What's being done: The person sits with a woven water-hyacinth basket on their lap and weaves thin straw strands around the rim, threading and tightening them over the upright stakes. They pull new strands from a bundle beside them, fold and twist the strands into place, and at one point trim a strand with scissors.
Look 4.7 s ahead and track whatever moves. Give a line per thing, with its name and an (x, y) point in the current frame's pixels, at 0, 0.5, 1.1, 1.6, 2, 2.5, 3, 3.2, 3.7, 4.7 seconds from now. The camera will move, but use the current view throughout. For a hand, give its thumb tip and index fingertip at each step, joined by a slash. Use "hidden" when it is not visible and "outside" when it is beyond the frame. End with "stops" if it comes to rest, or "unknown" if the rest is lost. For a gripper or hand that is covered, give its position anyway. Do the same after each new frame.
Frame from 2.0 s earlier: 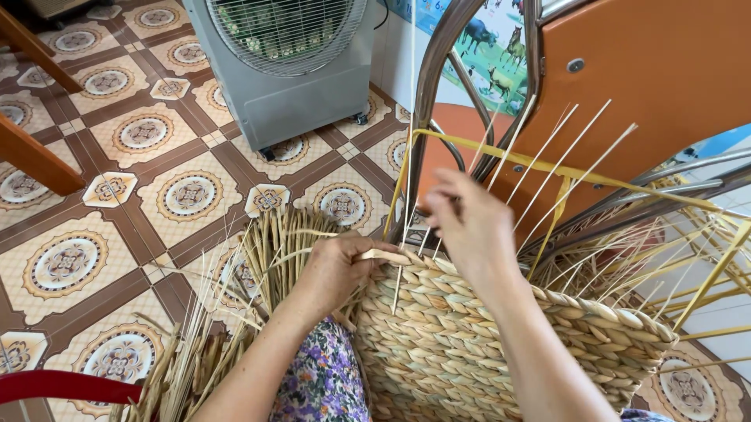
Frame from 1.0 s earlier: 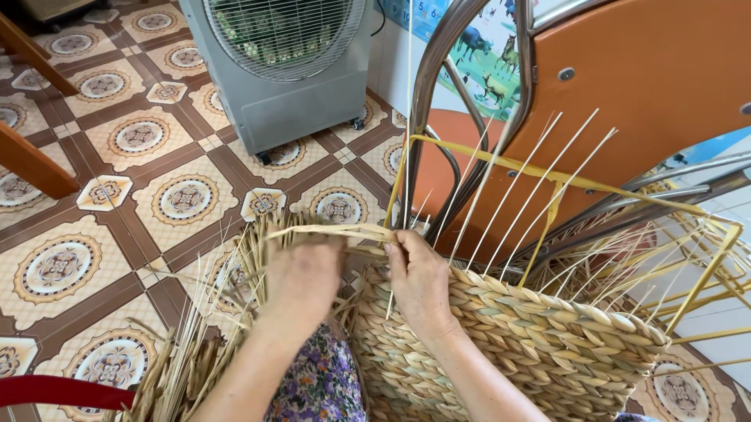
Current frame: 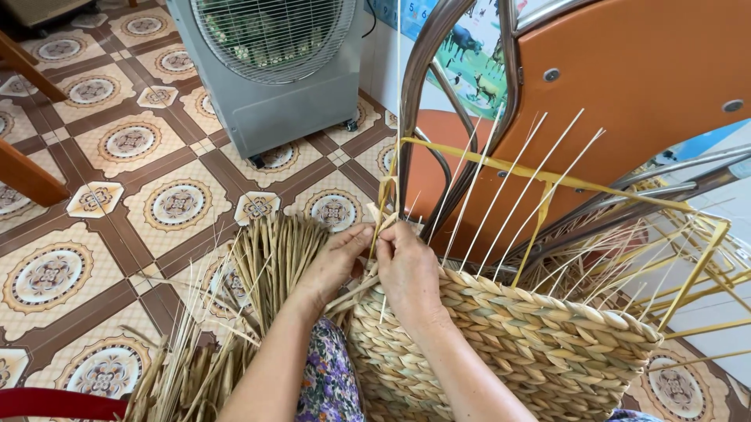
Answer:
flat pale water-hyacinth strand: (385, 211) (385, 207) (430, 289) (213, 207) (277, 258) (291, 249) (347, 237) (376, 311) (349, 295) (307, 319)
narrow tan water-hyacinth strand: hidden hidden (383, 214) (219, 235) (295, 247) (322, 210) (323, 214) (378, 202) (392, 190) (362, 218)
left hand: (371, 235)/(386, 231) (376, 237)/(387, 231) (362, 232)/(362, 226) (229, 204)/(258, 210) (387, 386)/(385, 364) (365, 266)/(368, 259) (365, 235)/(368, 230) (375, 239)/(379, 237) (388, 255)/(388, 239) (330, 232)/(351, 240)
right hand: (381, 239)/(389, 240) (380, 241)/(387, 244) (454, 248)/(444, 231) (359, 245)/(350, 225) (347, 242)/(348, 238) (333, 229)/(350, 224) (349, 241)/(335, 223) (388, 255)/(389, 226) (412, 254)/(410, 223) (396, 243)/(407, 222)

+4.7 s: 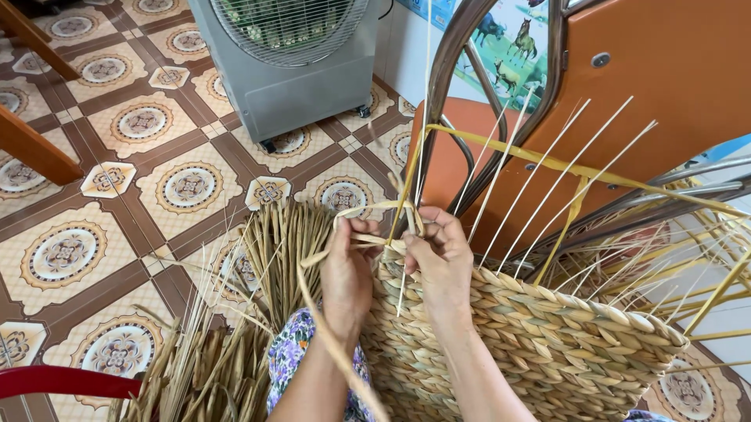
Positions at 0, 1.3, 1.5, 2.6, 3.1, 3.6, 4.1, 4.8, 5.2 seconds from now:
long thin pale stick: (426, 117) (426, 117) (426, 117) hidden hidden (355, 62) (394, 352) (404, 345) (391, 336)
flat pale water-hyacinth strand: (317, 311) (323, 313) (330, 298) (381, 302) (488, 207) (365, 275) (359, 259) (554, 249) (547, 286)
narrow tan water-hyacinth strand: (375, 207) (312, 293) (325, 287) (472, 275) (526, 253) (518, 239) (536, 251) (570, 329) hidden
left hand: (342, 221)/(363, 230) (402, 262)/(408, 245) (399, 256)/(403, 245) (399, 233)/(401, 238) (408, 238)/(408, 237) (400, 241)/(403, 229) (403, 230)/(403, 238) (400, 251)/(418, 248) (408, 238)/(418, 236)
right hand: (411, 235)/(423, 213) (408, 339)/(384, 329) (424, 283)/(436, 239) (454, 258)/(445, 254) (473, 264)/(467, 251) (413, 251)/(419, 236) (407, 268)/(404, 259) (451, 277)/(461, 258) (448, 292)/(454, 280)

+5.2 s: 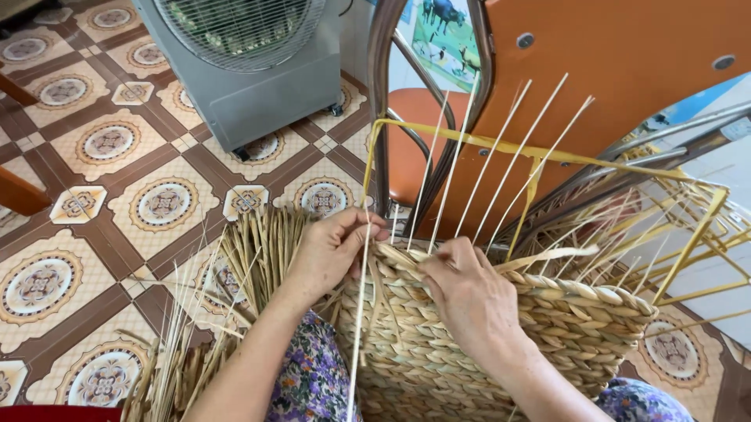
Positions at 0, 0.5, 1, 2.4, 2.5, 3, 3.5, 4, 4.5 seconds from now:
woven water-hyacinth basket on yellow wire frame: (483, 319) (496, 323) (483, 320) (483, 322) (481, 322) (481, 318) (481, 328) (451, 305) (467, 318)
long thin pale stick: (358, 328) (339, 213) (320, 91) (552, 299) (502, 230) (482, 173) (462, 116) hidden hidden
flat pale water-hyacinth strand: (516, 263) (513, 273) (513, 273) (522, 266) (476, 280) stops
narrow tan water-hyacinth strand: hidden hidden hidden hidden hidden (426, 224) (437, 256) (429, 222) (429, 222)
left hand: (375, 231)/(385, 227) (385, 236)/(392, 233) (379, 232)/(378, 229) (396, 241)/(393, 251) (395, 237)/(398, 244) (396, 232)/(394, 245) (397, 231)/(400, 244) (363, 226)/(380, 233) (361, 225)/(368, 228)
right hand: (421, 279)/(426, 267) (287, 230)/(295, 224) (395, 284)/(381, 248) (401, 261)/(408, 246) (379, 272)/(385, 262) (406, 269)/(422, 229) (413, 260)/(412, 260) (482, 289)/(487, 278) outside

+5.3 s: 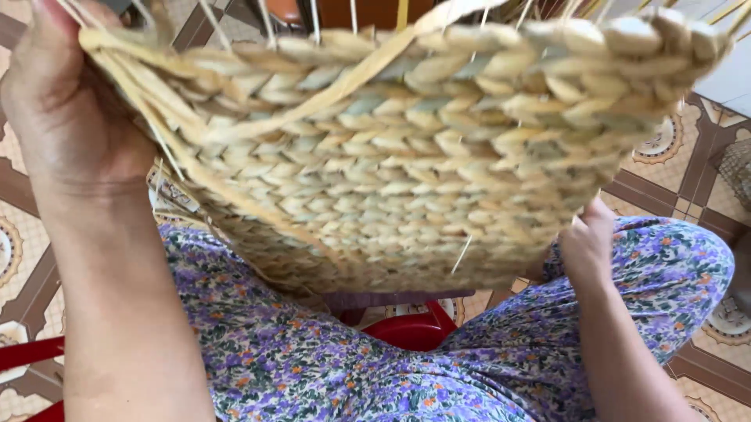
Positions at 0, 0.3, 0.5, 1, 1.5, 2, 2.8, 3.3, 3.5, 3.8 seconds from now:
woven water-hyacinth basket on yellow wire frame: (411, 147) (427, 168) (423, 163) (385, 157) (335, 149) (311, 140) stops
black metal scissors: hidden hidden hidden hidden (738, 56) outside outside outside outside outside
left hand: (58, 21)/(103, 17) outside/(96, 46) outside/(75, 21) outside/(140, 20) outside/(155, 12) outside outside outside outside outside
right hand: (563, 206)/(550, 197) (532, 191)/(530, 177) (493, 225)/(495, 207) unknown

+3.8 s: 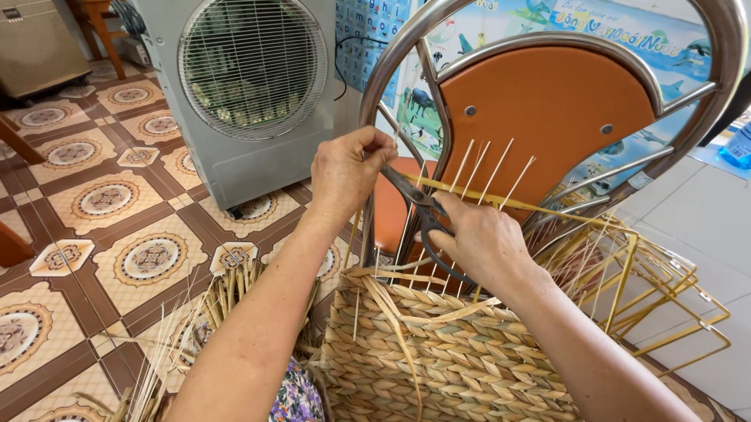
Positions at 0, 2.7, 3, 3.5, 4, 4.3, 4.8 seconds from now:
woven water-hyacinth basket on yellow wire frame: (455, 342) (474, 339) (457, 341) (458, 346) (452, 347) (458, 348) (456, 352)
long thin pale stick: hidden (362, 115) (399, 126) (473, 150) (462, 161) (412, 166) (397, 184)
left hand: (393, 151)/(388, 147) (356, 274)/(358, 277) (363, 278)/(362, 278) (374, 294)/(371, 283) (370, 306)/(377, 298) (355, 292)/(370, 265) (383, 275)/(386, 271)
right hand: (429, 237)/(437, 207) (557, 406)/(564, 384) (666, 360)/(665, 347) (399, 257)/(390, 246) (430, 235)/(425, 228) (389, 252)/(388, 248) (405, 296)/(416, 284)

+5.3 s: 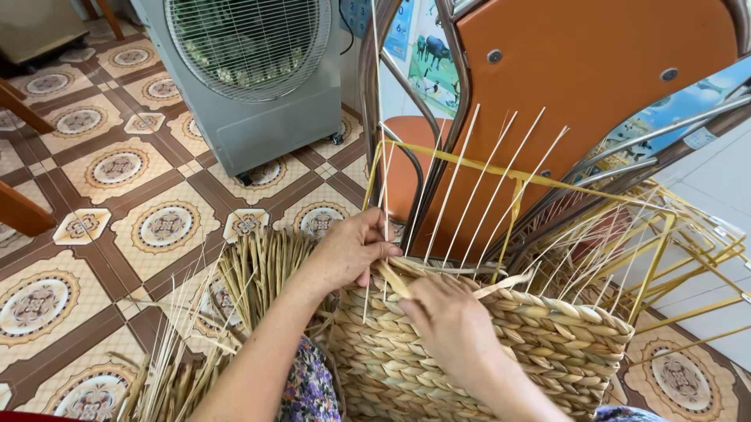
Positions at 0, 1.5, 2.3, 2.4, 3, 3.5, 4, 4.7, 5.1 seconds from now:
long thin pale stick: (381, 129) (533, 139) (412, 129) stops
flat pale water-hyacinth strand: (487, 290) (454, 274) (507, 285) (501, 292) (459, 335) (429, 338) (427, 340) (417, 352) (424, 356)
left hand: (394, 247)/(389, 241) (416, 264)/(424, 259) (412, 258)/(412, 261) (425, 277)/(422, 276) (415, 258)/(414, 261) (412, 257)/(408, 260) (413, 257)/(415, 260) (421, 264)/(424, 271) (424, 268)/(421, 276)
right hand: (403, 305)/(417, 302) (442, 290)/(457, 269) (429, 290)/(435, 294) (437, 276)/(444, 271) (444, 273)/(434, 263) (442, 323)/(445, 319) (437, 264)/(434, 255) (430, 299)/(426, 296) (413, 295)/(427, 257)

